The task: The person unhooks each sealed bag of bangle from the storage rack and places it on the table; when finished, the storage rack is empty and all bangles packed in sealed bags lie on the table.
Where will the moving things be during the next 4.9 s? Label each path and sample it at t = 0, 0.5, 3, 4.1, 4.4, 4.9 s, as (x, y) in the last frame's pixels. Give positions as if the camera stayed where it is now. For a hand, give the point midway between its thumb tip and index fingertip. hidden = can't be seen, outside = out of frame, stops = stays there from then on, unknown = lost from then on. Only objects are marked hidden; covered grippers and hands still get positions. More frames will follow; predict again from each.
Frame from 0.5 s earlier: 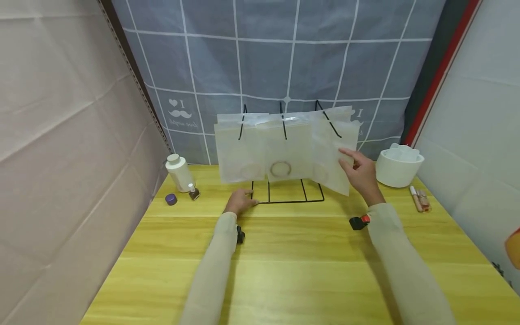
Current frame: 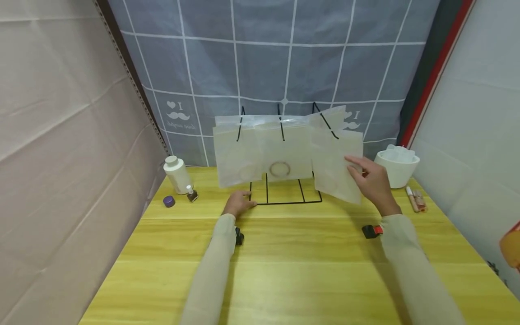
sealed bag with pink bangle: (336, 164) (342, 172) (420, 253) (450, 259) stops
sealed bag with pale pink bangle: (332, 117) (332, 117) (332, 117) (326, 139) (326, 143) (330, 149)
right hand: (349, 162) (358, 169) (434, 226) (337, 135) (333, 138) (334, 141)

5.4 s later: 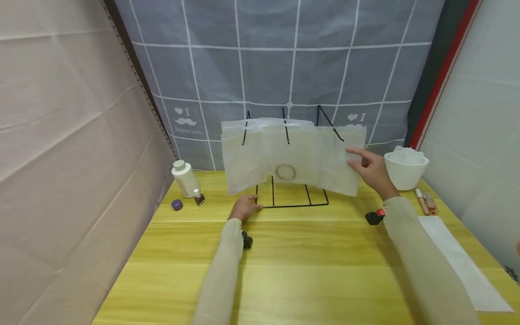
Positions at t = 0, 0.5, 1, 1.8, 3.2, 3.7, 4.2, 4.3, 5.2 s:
sealed bag with pale pink bangle: (339, 160) (345, 172) (360, 205) (369, 249) (340, 261) stops
sealed bag with dark brown bangle: (292, 155) (292, 155) (292, 155) (292, 155) (292, 155) (290, 157) (290, 158) (290, 159) (297, 176)
right hand: (349, 155) (361, 169) (381, 198) (382, 238) (320, 171) (304, 154) (302, 156) (302, 157) (309, 173)

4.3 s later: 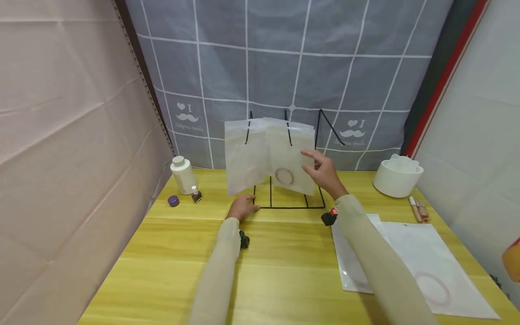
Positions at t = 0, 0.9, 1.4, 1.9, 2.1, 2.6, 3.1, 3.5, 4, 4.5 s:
sealed bag with dark brown bangle: (291, 160) (298, 176) (311, 198) (316, 246) stops
right hand: (303, 158) (310, 174) (327, 198) (328, 234) (327, 237) (329, 239) (331, 232) (321, 182) (301, 151) (296, 151)

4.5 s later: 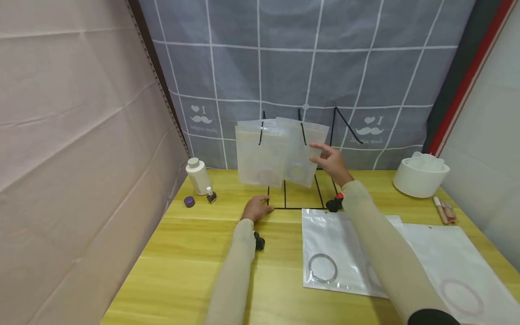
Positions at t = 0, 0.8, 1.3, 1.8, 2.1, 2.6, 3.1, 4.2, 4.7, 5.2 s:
sealed bag with blue-gray bangle: (303, 152) (306, 168) (315, 178) (299, 248) (284, 248) stops
left hand: (272, 203) (272, 203) (271, 202) (269, 202) (269, 201) (270, 202) (270, 201) (254, 185) (241, 153) (251, 151)
right hand: (311, 151) (318, 163) (328, 177) (307, 225) (294, 233) (292, 236) (338, 201) stops

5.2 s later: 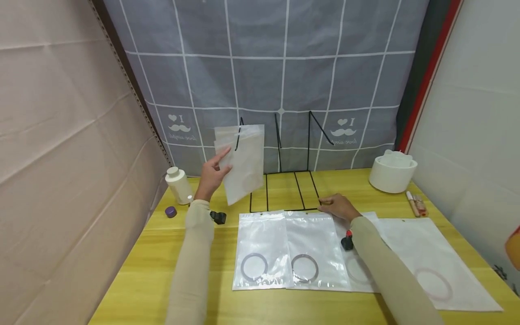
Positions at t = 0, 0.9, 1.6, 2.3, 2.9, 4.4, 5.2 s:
sealed bag with light pink bangle: (241, 167) (238, 184) (219, 233) (211, 254) (211, 253) (217, 258) (217, 258)
sealed bag with purple bangle: (236, 132) (236, 132) (236, 132) (236, 132) (236, 132) (242, 154) (242, 162)
left hand: (230, 156) (222, 173) (199, 218) (201, 240) (203, 244) (229, 151) (229, 156)

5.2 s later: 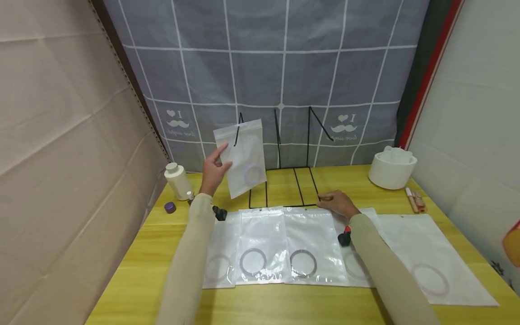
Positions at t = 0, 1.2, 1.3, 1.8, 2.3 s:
sealed bag with purple bangle: (241, 158) (231, 184) (225, 190) (175, 263) hidden
left hand: (228, 152) (211, 180) (203, 186) (159, 241) unknown

